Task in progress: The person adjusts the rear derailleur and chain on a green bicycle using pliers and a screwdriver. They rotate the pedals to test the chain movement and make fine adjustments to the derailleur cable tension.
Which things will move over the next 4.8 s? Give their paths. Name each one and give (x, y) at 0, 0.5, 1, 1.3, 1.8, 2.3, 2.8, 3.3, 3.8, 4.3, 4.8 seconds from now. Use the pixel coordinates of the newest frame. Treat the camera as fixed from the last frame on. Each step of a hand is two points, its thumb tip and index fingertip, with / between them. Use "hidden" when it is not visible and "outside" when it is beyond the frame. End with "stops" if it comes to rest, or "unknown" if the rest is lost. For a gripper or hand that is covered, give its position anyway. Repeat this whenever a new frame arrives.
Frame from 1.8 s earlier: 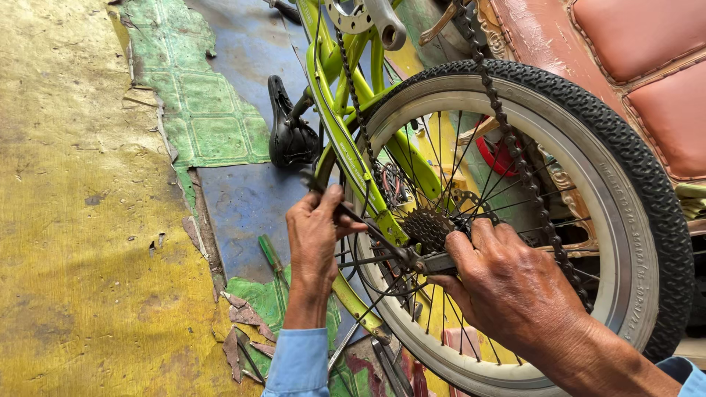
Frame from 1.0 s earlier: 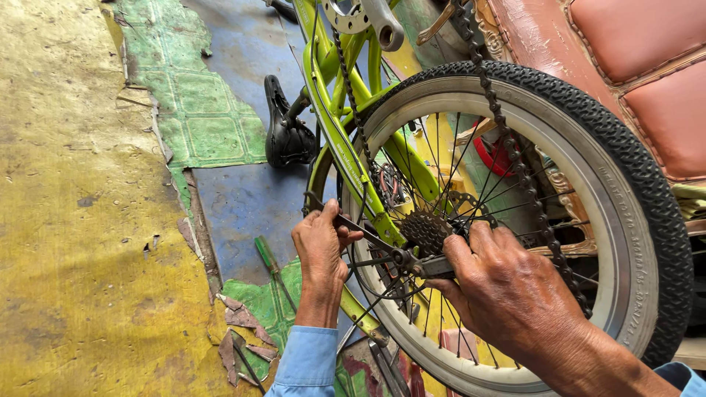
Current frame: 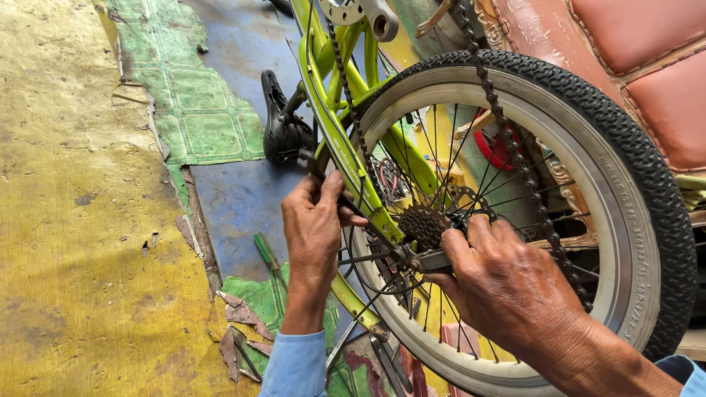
dark metal wrench: (352, 206) (352, 219) (355, 203) (358, 189) (352, 210) (358, 204) (442, 207) (351, 202) (352, 218) (356, 216) (425, 194)
left hand: (334, 172)/(345, 182) (328, 193)/(335, 197) (465, 206)/(464, 201) (361, 163)/(361, 176) (332, 182)/(344, 194) (346, 168)/(355, 177) (454, 205)/(446, 198) (339, 167)/(351, 176) (328, 189)/(339, 200) (334, 185)/(343, 198) (434, 180)/(429, 182)
right hand: (434, 280)/(465, 253) (431, 283)/(462, 255) (455, 275)/(456, 252) (441, 283)/(464, 251) (438, 283)/(463, 251) (438, 287)/(467, 257) (446, 281)/(465, 251) (437, 285)/(467, 259) (438, 285)/(467, 260) (436, 288)/(467, 260) (438, 280)/(469, 258)

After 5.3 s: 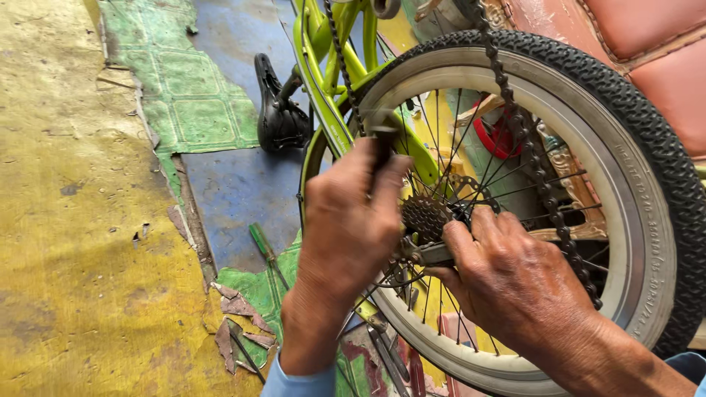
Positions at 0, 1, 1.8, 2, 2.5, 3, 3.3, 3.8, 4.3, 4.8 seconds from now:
dark metal wrench: (382, 171) (354, 198) (337, 207) (335, 204) (333, 212) (333, 200) (337, 195) (354, 187) (345, 184) (345, 188)
left hand: (397, 162)/(395, 161) (340, 162)/(349, 173) (330, 171)/(340, 185) (325, 173)/(338, 185) (310, 168)/(318, 165) (315, 169)/(322, 175) (324, 162)/(329, 170) (340, 150)/(343, 161) (327, 148)/(334, 156) (329, 148)/(339, 164)

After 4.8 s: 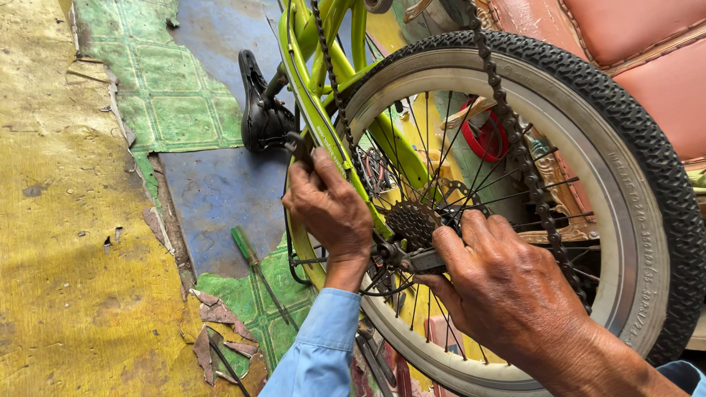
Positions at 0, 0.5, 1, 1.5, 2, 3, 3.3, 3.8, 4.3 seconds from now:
dark metal wrench: (335, 192) (425, 188) (370, 179) (331, 196) (338, 200) (335, 199) (340, 188) (349, 190) (336, 198)
left hand: (319, 150)/(329, 167) (441, 173)/(428, 168) (375, 151)/(371, 150) (306, 155)/(321, 175) (318, 154)/(329, 169) (307, 158)/(327, 169) (319, 144)/(335, 165) (328, 134)/(344, 150) (312, 152)/(331, 171)

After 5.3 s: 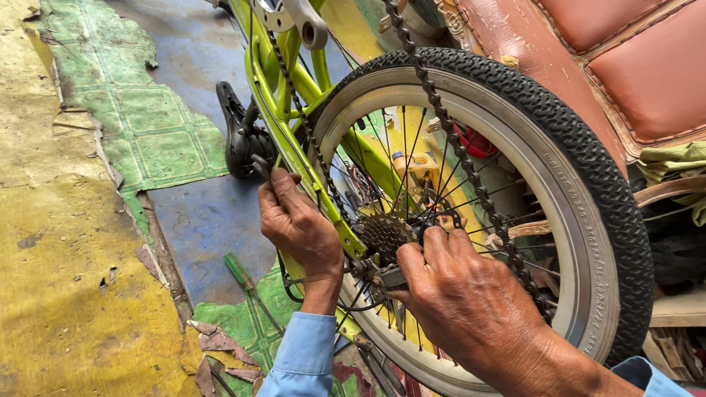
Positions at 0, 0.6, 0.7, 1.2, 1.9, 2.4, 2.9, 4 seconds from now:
dark metal wrench: (303, 210) (309, 222) (307, 217) (328, 197) (299, 220) (308, 220) (312, 215) (303, 220)
left hand: (276, 173)/(300, 185) (279, 187)/(300, 202) (281, 182)/(302, 200) (348, 170)/(347, 174) (269, 185)/(298, 196) (279, 187)/(301, 206) (299, 174)/(312, 188) (273, 187)/(300, 197)

